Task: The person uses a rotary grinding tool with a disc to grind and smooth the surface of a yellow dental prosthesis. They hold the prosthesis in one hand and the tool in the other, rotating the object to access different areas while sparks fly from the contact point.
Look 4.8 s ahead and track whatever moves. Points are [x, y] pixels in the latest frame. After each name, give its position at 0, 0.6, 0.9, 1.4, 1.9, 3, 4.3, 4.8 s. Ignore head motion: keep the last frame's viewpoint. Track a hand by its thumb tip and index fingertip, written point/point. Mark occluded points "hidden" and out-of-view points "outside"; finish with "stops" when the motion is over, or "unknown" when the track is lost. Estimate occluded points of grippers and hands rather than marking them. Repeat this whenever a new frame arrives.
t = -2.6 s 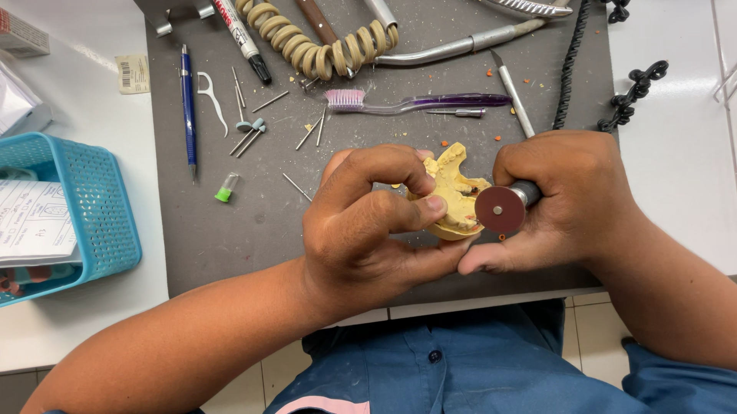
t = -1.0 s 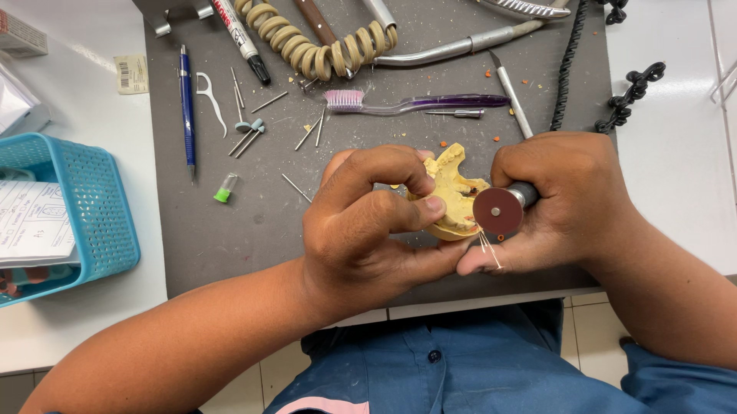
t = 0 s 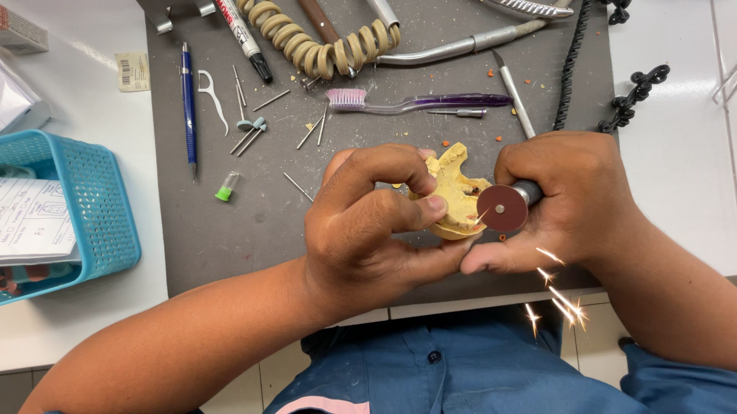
left hand: [471, 240]/[431, 214] [470, 238]/[430, 211] [470, 235]/[427, 213] [470, 235]/[421, 210] [470, 238]/[423, 214] [474, 241]/[408, 199] [482, 251]/[420, 204] [481, 245]/[422, 207]
right hand: [464, 267]/[521, 200] [463, 267]/[522, 201] [462, 265]/[523, 201] [463, 269]/[524, 204] [463, 270]/[526, 207] [465, 276]/[521, 205] [465, 281]/[525, 208] [472, 287]/[523, 200]

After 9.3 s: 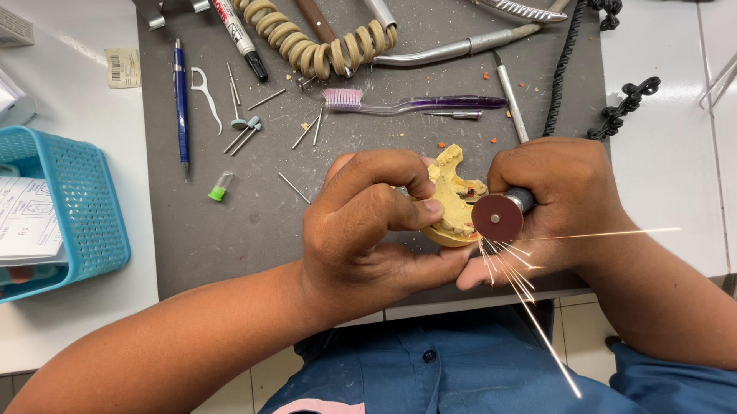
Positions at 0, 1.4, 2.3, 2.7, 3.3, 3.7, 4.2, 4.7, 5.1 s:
yellow dental model with metal post: [451, 216] [464, 228] [465, 231] stops
rotary grinder with red-brown disc: [508, 209] [518, 218] [512, 223] [514, 223] [515, 225] stops
left hand: [465, 252]/[416, 221] [453, 267]/[464, 190] [457, 271]/[469, 197] [459, 272]/[472, 197] [458, 275]/[474, 198] [461, 275]/[473, 199] [457, 274]/[472, 197] [460, 278]/[473, 199] [459, 280]/[473, 200]

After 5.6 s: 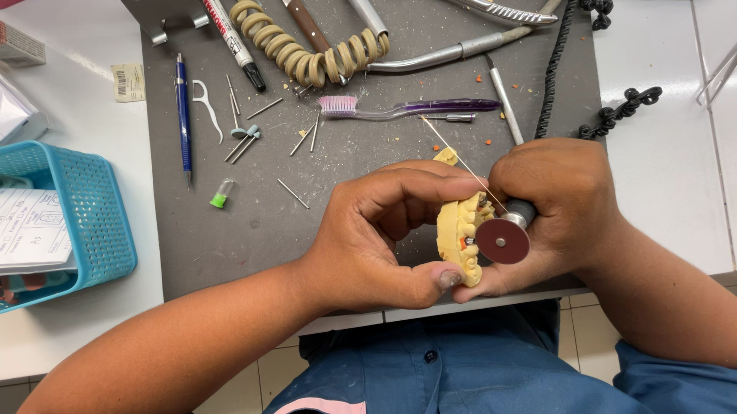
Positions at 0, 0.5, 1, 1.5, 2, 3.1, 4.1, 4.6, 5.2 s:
yellow dental model with metal post: [459, 236] [459, 237] [460, 237] [462, 236] [448, 232] [441, 231] [436, 231] [435, 230] [443, 226]
rotary grinder with red-brown disc: [510, 228] [510, 230] [509, 230] [511, 230] [529, 219] [520, 226] [495, 229] [494, 226] [507, 216]
left hand: [455, 278]/[466, 204] [453, 277]/[467, 203] [457, 277]/[468, 203] [458, 278]/[468, 203] [457, 271]/[420, 199] [459, 277]/[401, 208] [466, 273]/[411, 224] [467, 269]/[411, 220] [470, 252]/[414, 211]
right hand: [458, 295]/[515, 215] [456, 295]/[516, 218] [455, 297]/[518, 216] [456, 292]/[516, 217] [472, 280]/[526, 212] [476, 291]/[526, 218] [456, 289]/[516, 224] [452, 283]/[515, 224] [467, 281]/[516, 212]

